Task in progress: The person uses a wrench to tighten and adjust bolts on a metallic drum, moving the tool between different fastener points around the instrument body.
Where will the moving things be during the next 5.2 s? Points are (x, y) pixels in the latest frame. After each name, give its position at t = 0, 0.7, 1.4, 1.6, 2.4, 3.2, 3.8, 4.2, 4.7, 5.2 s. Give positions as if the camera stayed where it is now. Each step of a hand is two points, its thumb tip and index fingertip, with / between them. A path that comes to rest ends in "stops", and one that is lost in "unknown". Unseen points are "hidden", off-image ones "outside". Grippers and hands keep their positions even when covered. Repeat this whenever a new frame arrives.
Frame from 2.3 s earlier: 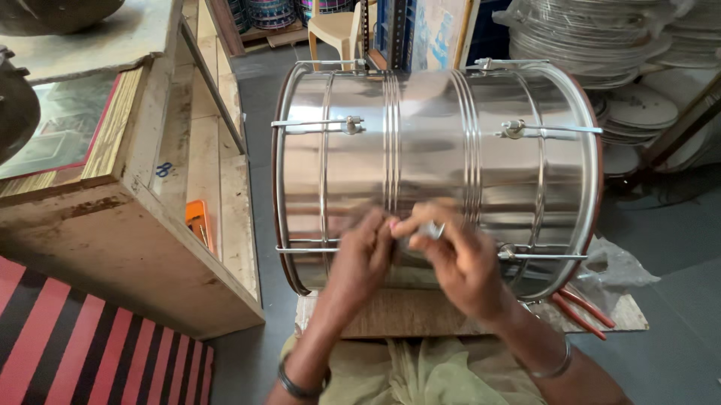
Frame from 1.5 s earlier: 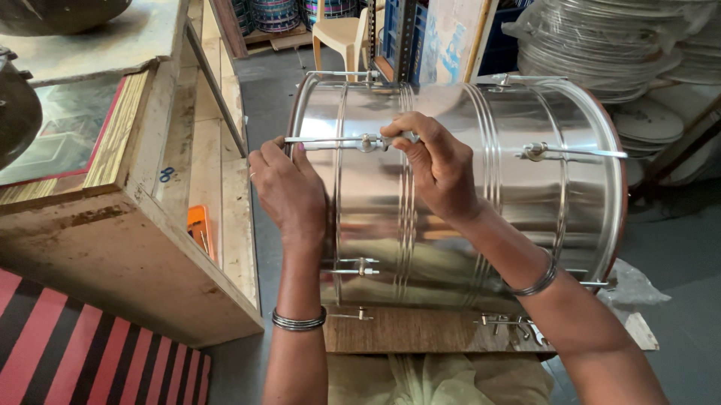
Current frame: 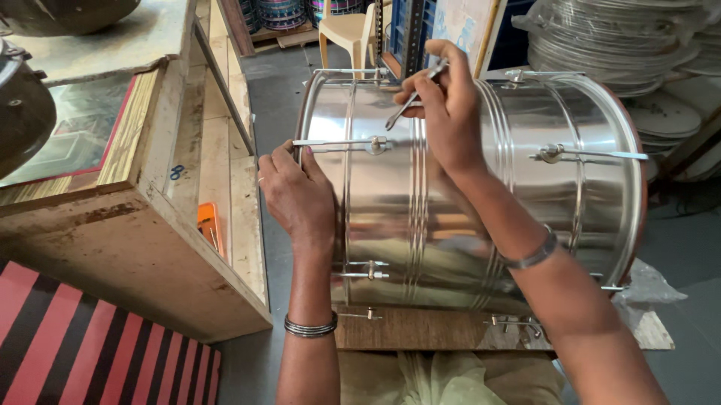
shiny steel drum: (471, 191) (472, 189) (473, 187) (475, 192) (475, 196) (463, 208) (464, 196) (470, 192) stops
steel open-ended wrench: (415, 97) (412, 95) (389, 123) (403, 105) (400, 106) (623, 116) (568, 154) (565, 159) (600, 120) (566, 137)
left hand: (306, 151)/(291, 147) (307, 152)/(291, 147) (308, 150)/(292, 147) (307, 150)/(292, 147) (306, 153)/(292, 150) (314, 154)/(293, 133) (368, 141)/(356, 134) (366, 150)/(358, 141) stops
right hand: (423, 76)/(427, 45) (420, 79)/(424, 44) (388, 126)/(386, 95) (406, 88)/(409, 59) (401, 86)/(403, 57) (644, 97)/(665, 70) (561, 158)/(573, 142) (546, 169)/(578, 149) (620, 110)/(637, 77) (569, 127)/(579, 99)

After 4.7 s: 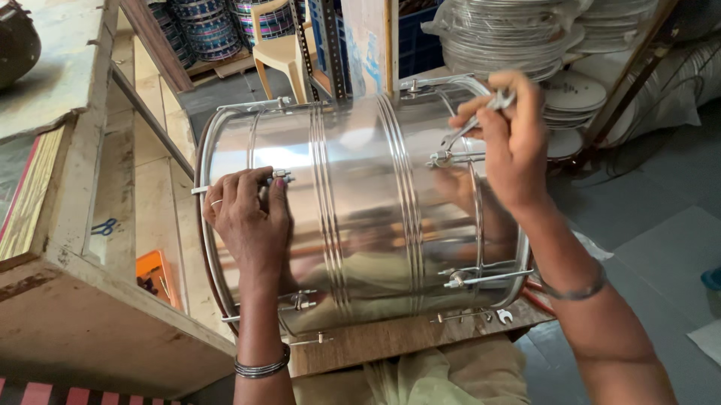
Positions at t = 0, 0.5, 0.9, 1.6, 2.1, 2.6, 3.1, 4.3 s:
steel open-ended wrench: (473, 121) (447, 142) (480, 123) (490, 115) (460, 122) (452, 159) (478, 132) (450, 158)
right hand: (487, 110)/(491, 81) (448, 133)/(447, 108) (488, 117)/(497, 94) (501, 109)/(507, 85) (464, 106)/(467, 80) (450, 153)/(451, 138) (489, 126)/(497, 102) (440, 162)/(451, 124)

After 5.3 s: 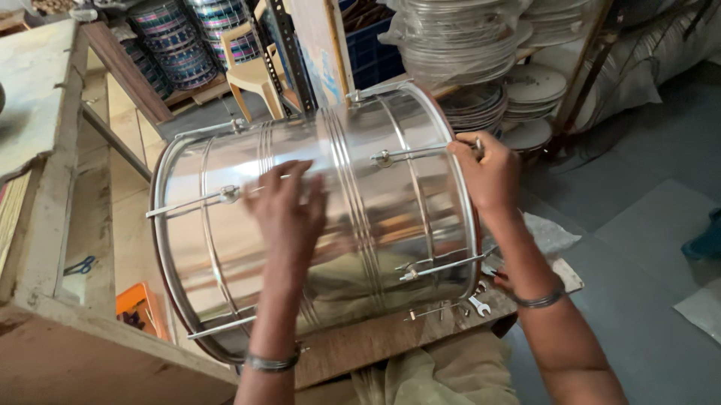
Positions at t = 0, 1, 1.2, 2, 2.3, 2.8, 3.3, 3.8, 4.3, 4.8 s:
shiny steel drum: (318, 220) (318, 221) (317, 221) (315, 221) (317, 219) (319, 224) (325, 219) (357, 208) (306, 229) (350, 219)
steel open-ended wrench: (478, 149) (469, 155) (468, 155) (466, 157) (469, 156) (469, 157) (473, 170) hidden hidden hidden
left hand: (320, 180)/(312, 166) (377, 155)/(372, 151) (378, 158)/(372, 151) (379, 155)/(373, 153) (383, 156)/(378, 145) (381, 158)/(373, 154) (185, 179)/(171, 194) (183, 196)/(183, 194) (171, 318)/(162, 301) (189, 320)/(179, 304)
right hand: (454, 143)/(458, 138) (450, 147)/(456, 135) (450, 145)/(456, 134) (451, 147)/(457, 134) (453, 146)/(458, 135) (455, 146)/(458, 136) (458, 155)/(457, 146) (457, 179)/(448, 177) unknown

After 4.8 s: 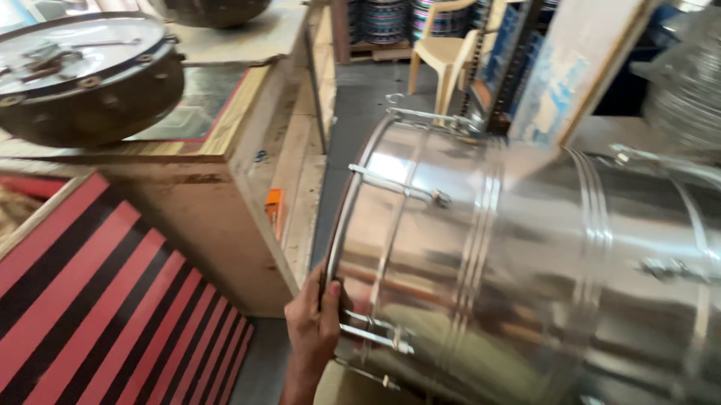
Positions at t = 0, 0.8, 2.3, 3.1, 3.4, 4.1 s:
steel open-ended wrench: hidden outside (446, 289) (447, 315) (448, 336) (444, 320)
left hand: (332, 281)/(329, 259) (350, 265)/(347, 242) (399, 297)/(375, 289) (398, 297)/(376, 288) (399, 294)/(377, 286) (401, 283)/(381, 276)
right hand: (639, 377)/(635, 376) outside (436, 281)/(444, 275) (436, 313)/(460, 304) (437, 338)/(440, 332) (438, 329)/(440, 326)

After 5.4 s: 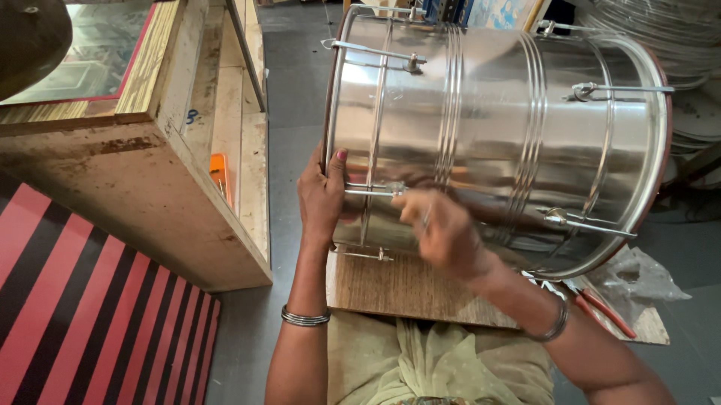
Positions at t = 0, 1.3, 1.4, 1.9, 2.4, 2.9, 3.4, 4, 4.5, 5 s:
steel open-ended wrench: (417, 209) (432, 182) (434, 190) (435, 173) (428, 166) (417, 167) (416, 171) (437, 179) (410, 185) (508, 182)
left hand: (342, 150)/(334, 138) (344, 152)/(340, 151) (344, 152)/(340, 151) (342, 149)/(341, 156) (343, 151)/(341, 154) (339, 150)/(333, 142) (346, 85)/(328, 56) (343, 90)/(322, 73) (340, 90)/(323, 76) (333, 93)/(319, 80)
right hand: (407, 208)/(406, 209) (432, 178)/(427, 180) (427, 187)/(424, 185) (433, 173)/(426, 172) (420, 163)/(434, 126) (415, 162)/(424, 130) (409, 171)/(415, 146) (435, 173)/(442, 148) (400, 184)/(405, 164) (503, 186)/(519, 159)

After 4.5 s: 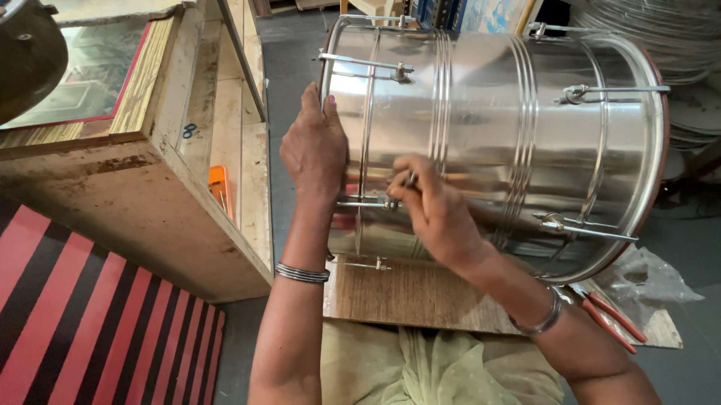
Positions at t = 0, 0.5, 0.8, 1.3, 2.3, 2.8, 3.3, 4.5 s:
shiny steel drum: (487, 149) (473, 144) (458, 144) (454, 147) (447, 145) (448, 144) (451, 140) (448, 137)
steel open-ended wrench: (402, 189) (497, 182) (600, 190) (574, 192) (571, 200) (587, 254) (575, 203) (567, 216)
left hand: (329, 99)/(312, 86) (322, 102)/(308, 89) (318, 99)/(306, 102) (317, 100)/(303, 106) (315, 102)/(300, 106) (316, 101)/(302, 108) (317, 99)/(304, 110) (318, 99)/(309, 109)
right hand: (393, 189)/(396, 169) (493, 186)/(507, 159) (603, 180)/(623, 146) (576, 185)/(581, 155) (574, 197)/(578, 171) (578, 248)/(591, 242) (568, 204)/(572, 189) (563, 214)/(578, 201)

